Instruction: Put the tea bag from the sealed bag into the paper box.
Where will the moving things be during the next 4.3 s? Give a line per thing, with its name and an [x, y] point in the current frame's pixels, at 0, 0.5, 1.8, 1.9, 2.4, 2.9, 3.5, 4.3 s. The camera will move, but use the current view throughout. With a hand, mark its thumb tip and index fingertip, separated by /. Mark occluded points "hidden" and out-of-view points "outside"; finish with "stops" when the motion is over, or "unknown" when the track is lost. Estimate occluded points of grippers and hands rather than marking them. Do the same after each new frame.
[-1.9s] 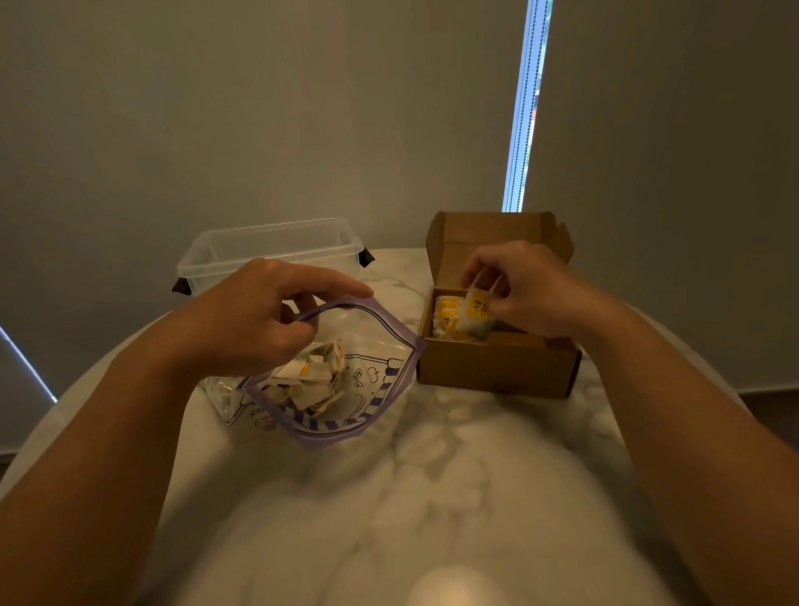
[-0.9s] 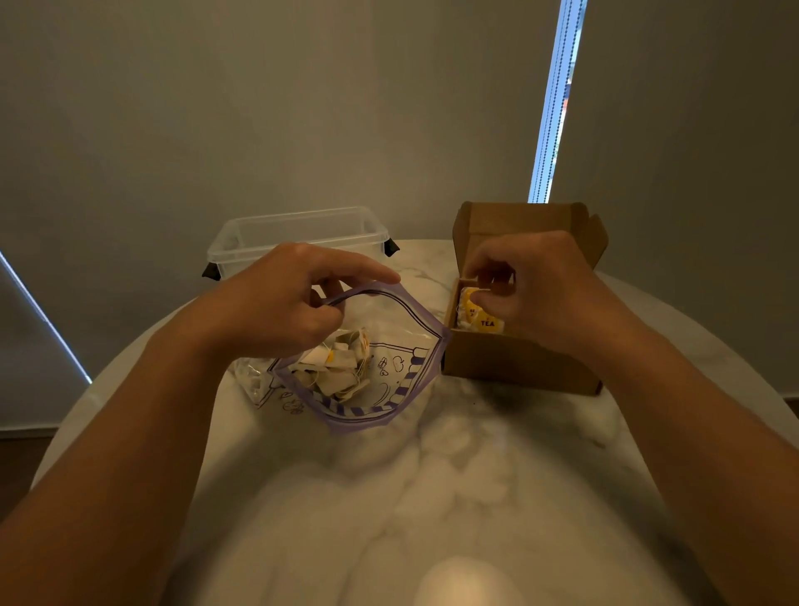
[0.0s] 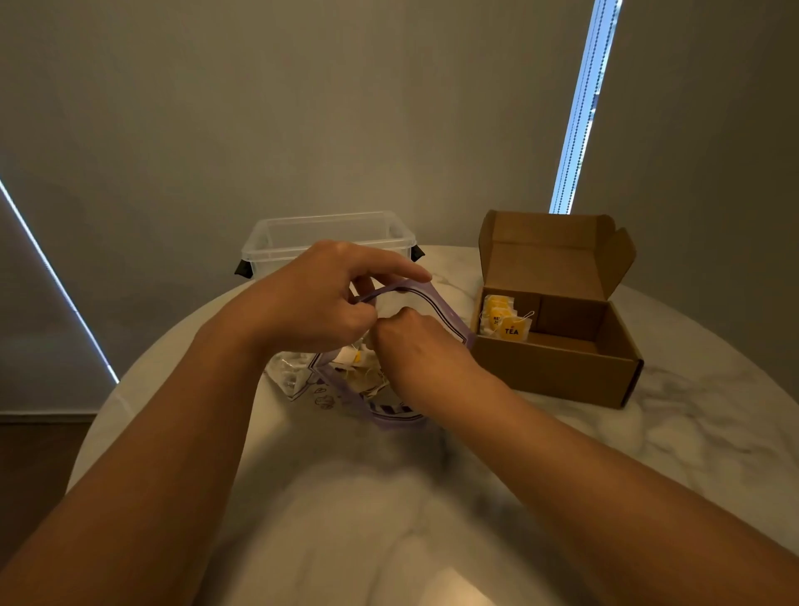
clear zip bag with purple rim: [365, 355] [374, 358] [389, 357] [389, 358] [373, 358] [368, 358] [375, 359] [381, 357]
tea bag with yellow tag: hidden [404, 346] [530, 315] stops
right hand: [390, 355]/[375, 340] [410, 346]/[400, 327] [556, 302]/[538, 297] [560, 295]/[546, 289] [397, 363]/[393, 358] [385, 340]/[391, 323] [402, 347]/[399, 348] [422, 357]/[421, 327]

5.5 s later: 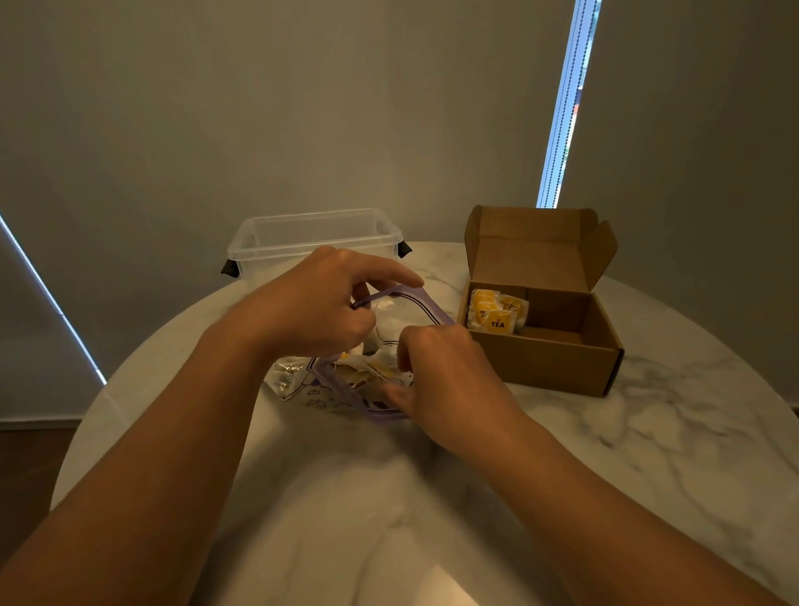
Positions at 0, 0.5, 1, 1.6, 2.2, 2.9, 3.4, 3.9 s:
tea bag with yellow tag: hidden [385, 374] [425, 341] [551, 279] [486, 318] stops
tea bag with yellow tag: hidden hidden [378, 374] [378, 374] [378, 374] [378, 374] [380, 381] [398, 375]
right hand: [376, 377]/[388, 347] [391, 373]/[384, 358] [423, 332]/[420, 340] [557, 273]/[559, 270] [498, 324]/[505, 319] [402, 365]/[372, 347] [383, 383]/[336, 355] [411, 364]/[397, 354]

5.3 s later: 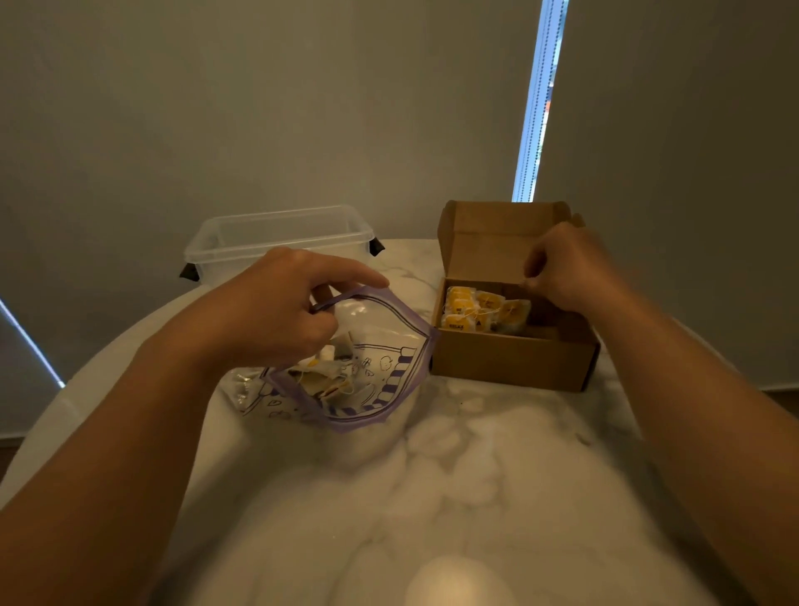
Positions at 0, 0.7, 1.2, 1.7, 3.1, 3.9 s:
clear zip bag with purple rim: [342, 360] [326, 363] [325, 362] [329, 362] [336, 360] [339, 358]
tea bag with yellow tag: hidden hidden hidden [363, 371] [471, 297] [502, 322]
right hand: [524, 282]/[527, 276] [350, 383]/[327, 363] [352, 364]/[344, 366] [366, 348]/[350, 331] [470, 314]/[461, 273] [492, 319]/[491, 308]

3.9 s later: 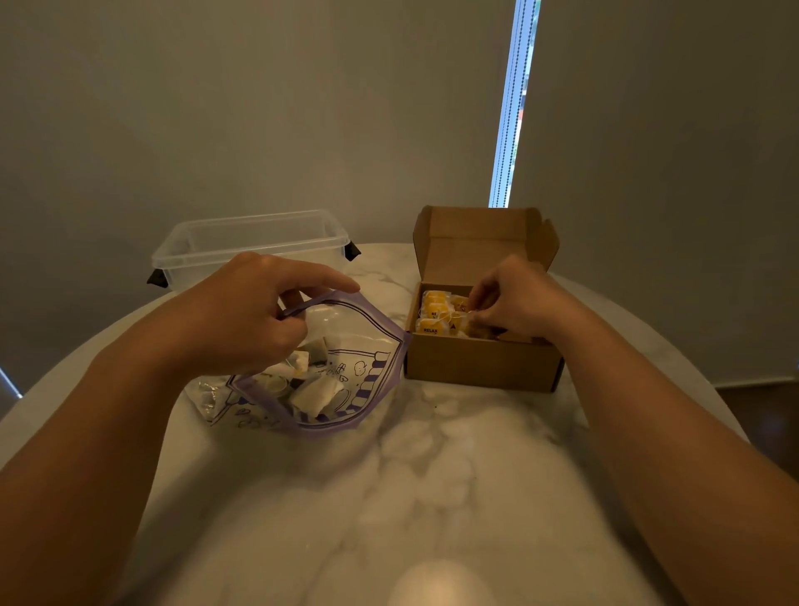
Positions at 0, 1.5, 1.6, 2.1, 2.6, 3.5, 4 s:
tea bag with yellow tag: [316, 394] [310, 399] [340, 381] [501, 238] [470, 322] stops
right hand: [467, 322]/[466, 311] [329, 385]/[318, 375] [351, 369]/[342, 355] [510, 223]/[511, 208] [467, 321]/[462, 315] [388, 334]/[381, 318] [320, 399]/[293, 388]

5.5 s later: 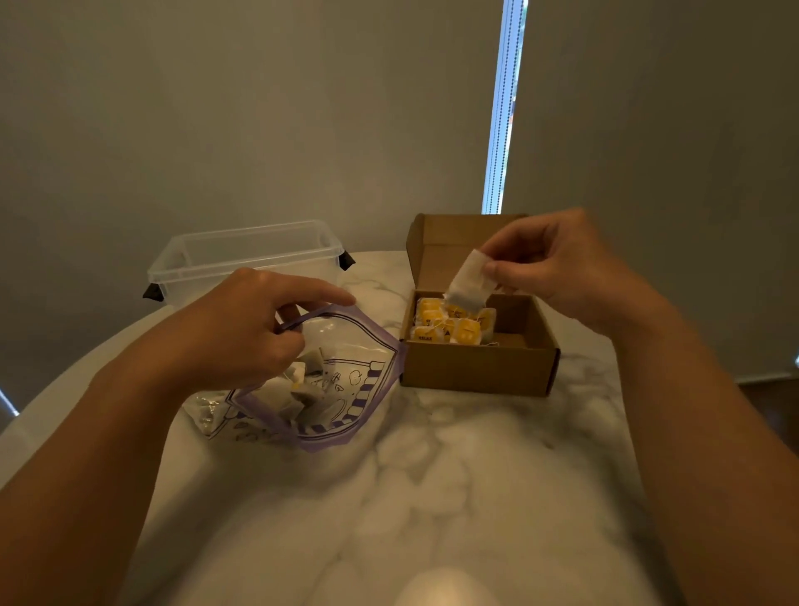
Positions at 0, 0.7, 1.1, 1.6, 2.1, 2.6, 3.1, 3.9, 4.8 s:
clear zip bag with purple rim: [307, 379] [309, 377] [307, 374] [292, 376] [274, 377] [295, 376] [296, 375] [297, 377] [309, 376]
tea bag with yellow tag: [471, 281] [493, 325] stops
tea bag with yellow tag: hidden hidden hidden hidden hidden [316, 397] [315, 393] [335, 378] [474, 321]
right hand: [482, 270]/[476, 256] [497, 317]/[486, 308] [491, 285]/[486, 273] [315, 396]/[297, 376] [283, 400]/[272, 395] [325, 374]/[313, 348] [329, 376]/[336, 366] [341, 358]/[332, 347] [481, 308]/[482, 307]

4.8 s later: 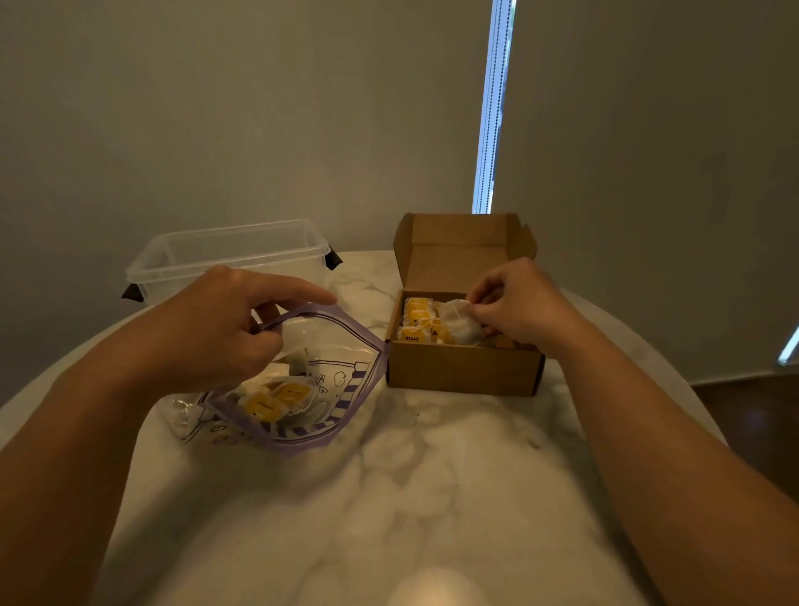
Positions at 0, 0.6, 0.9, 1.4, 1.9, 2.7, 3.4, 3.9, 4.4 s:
tea bag with yellow tag: [293, 395] [293, 395] [293, 395] [297, 393] [315, 359] [428, 280] [435, 330] [440, 335] [440, 335]
right hand: [467, 308]/[468, 307] [459, 283]/[457, 281] [343, 366]/[334, 357] [296, 382]/[286, 378] [325, 347]/[314, 334] [443, 264]/[440, 252] [438, 322]/[430, 314] [420, 307]/[405, 293] [330, 372]/[330, 350]

